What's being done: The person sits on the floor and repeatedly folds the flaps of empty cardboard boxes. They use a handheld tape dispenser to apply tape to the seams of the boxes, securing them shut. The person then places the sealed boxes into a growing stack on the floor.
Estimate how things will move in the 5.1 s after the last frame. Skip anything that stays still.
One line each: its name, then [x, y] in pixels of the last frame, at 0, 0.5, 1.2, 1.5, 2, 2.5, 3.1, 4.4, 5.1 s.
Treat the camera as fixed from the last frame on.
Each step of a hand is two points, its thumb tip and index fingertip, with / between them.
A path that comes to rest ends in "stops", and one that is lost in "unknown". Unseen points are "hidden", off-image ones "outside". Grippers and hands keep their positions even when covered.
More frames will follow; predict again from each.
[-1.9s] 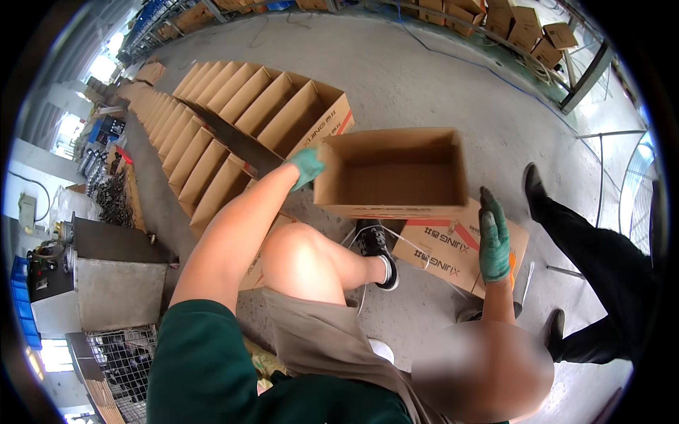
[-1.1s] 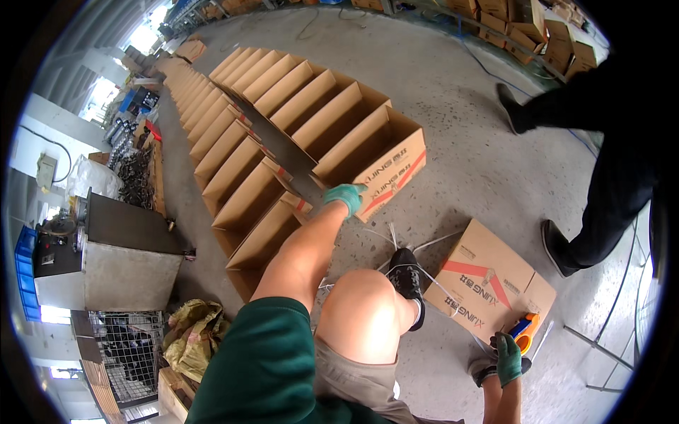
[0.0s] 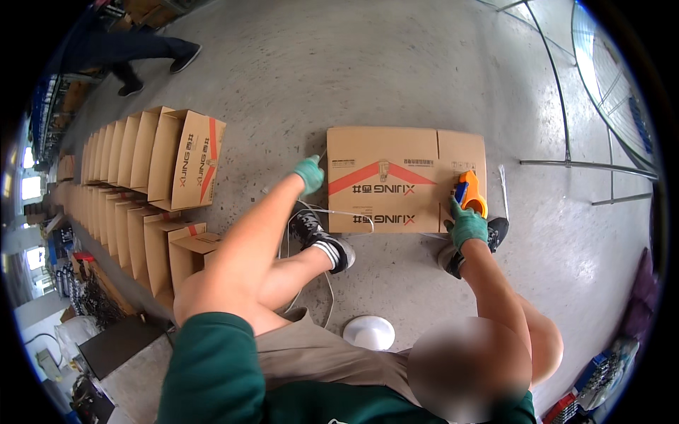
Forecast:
brown cardboard box with red print: [405, 179] [398, 179] [371, 162] [370, 168] [385, 173] [393, 169] [387, 182] [393, 181] [383, 189]
blue and orange tape dispenser: [469, 195] [473, 195] [532, 288] [532, 288] [532, 288] [532, 288] [532, 288] [487, 183] [442, 201]
left hand: [319, 171]/[316, 158] [329, 162]/[328, 153] [271, 154]/[261, 141] [274, 133]/[269, 136] [296, 154]/[286, 152] [330, 180]/[317, 148] [326, 160]/[304, 127] [326, 158]/[312, 134] [385, 180]/[395, 198]
right hand: [453, 222]/[455, 201] [454, 218]/[452, 206] [464, 166]/[463, 122] [473, 201]/[463, 164] [451, 203]/[446, 183] [470, 172]/[472, 165] [445, 197]/[455, 165] [529, 178]/[511, 146] [465, 191]/[471, 201]

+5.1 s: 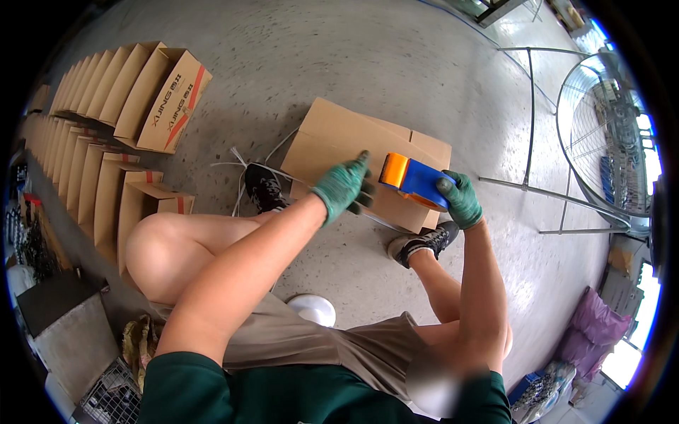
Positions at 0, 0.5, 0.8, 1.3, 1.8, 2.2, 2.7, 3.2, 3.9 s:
brown cardboard box with red print: [361, 164] [361, 164] [361, 164] [364, 167] [374, 169] [373, 168] [371, 168] [369, 168] [250, 111]
blue and orange tape dispenser: [417, 181] [408, 175] [403, 174] [400, 176] [468, 220] [436, 215] [421, 202] stops
left hand: [366, 156]/[370, 175] [293, 114]/[288, 119] [279, 122]/[278, 126] [342, 178]/[355, 130] [336, 179]/[353, 144] [332, 172]/[348, 149] unknown
right hand: [436, 180]/[437, 192] [422, 186]/[425, 187] [415, 186]/[417, 181] [413, 185]/[419, 184] [475, 236]/[483, 230] [427, 231]/[424, 218] [450, 183]/[457, 176] [427, 168]/[438, 154] [371, 144]/[372, 94]

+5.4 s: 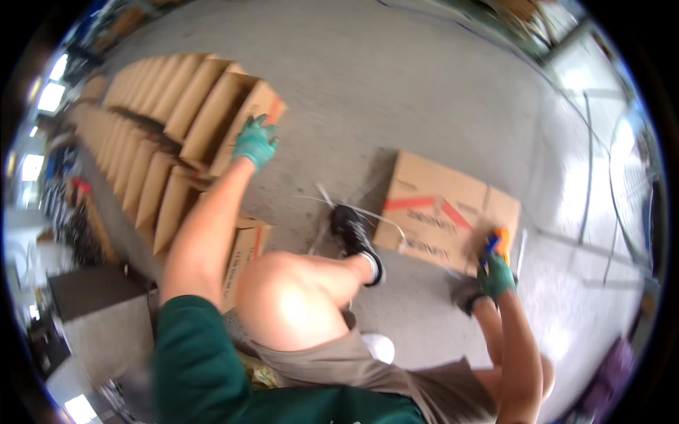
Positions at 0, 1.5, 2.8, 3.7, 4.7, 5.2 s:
brown cardboard box with red print: [236, 125] [254, 130] stops
brown cardboard box with red print: [448, 214] [440, 199] [467, 216] [449, 222] [457, 221] [456, 225]
blue and orange tape dispenser: [495, 248] [538, 299] [538, 299] [538, 299] [524, 247] [498, 246]
left hand: [278, 141]/[276, 127] [352, 154]/[344, 135] [427, 207]/[422, 177] [404, 179]/[406, 150] [411, 180]/[417, 157] [446, 195]/[439, 189]
right hand: [482, 270]/[483, 255] [516, 229]/[531, 201] [516, 240]/[517, 233] [495, 245]/[511, 228] [535, 237]/[527, 229] [506, 245]/[508, 251]

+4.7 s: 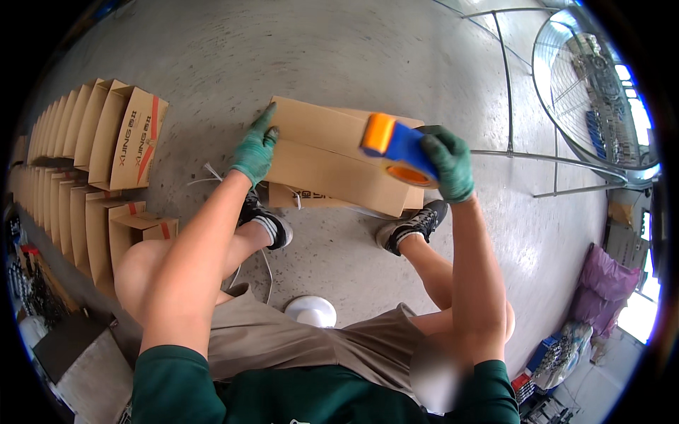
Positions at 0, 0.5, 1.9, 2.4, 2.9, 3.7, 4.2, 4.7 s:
blue and orange tape dispenser: [401, 151] [378, 163] [363, 159] [456, 193] [418, 190] [418, 190] [401, 180] [401, 180]
left hand: [275, 130]/[274, 105] [304, 129]/[298, 126] [263, 133]/[253, 118] [304, 173]/[312, 129] [296, 167]/[307, 140] [290, 167]/[302, 141] [293, 169]/[303, 142] [289, 131]/[278, 100]
right hand: [427, 141]/[418, 136] [396, 160]/[406, 168] [372, 164]/[382, 160] [457, 200]/[465, 195] [417, 200]/[418, 179] [406, 202]/[402, 188] [412, 154]/[423, 145] [409, 143]/[419, 138]

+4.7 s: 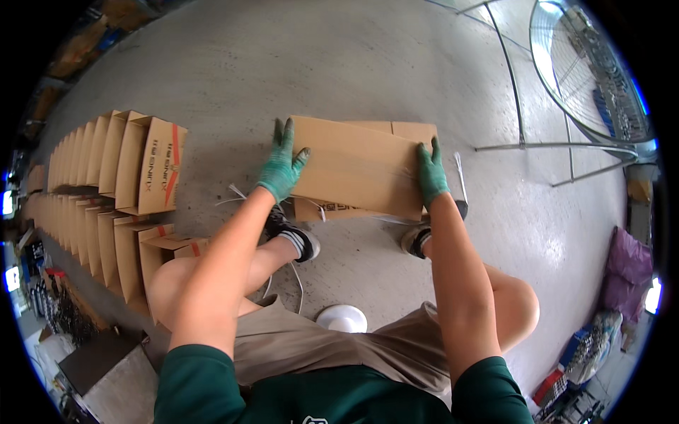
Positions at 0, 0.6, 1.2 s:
brown cardboard box with red print: [358, 166] [256, 133] [175, 169]
left hand: [309, 148]/[295, 119] [192, 154]/[198, 146] [200, 207]/[187, 185]
right hand: [425, 148]/[434, 143] [376, 156]/[363, 100] [410, 184]/[399, 165]

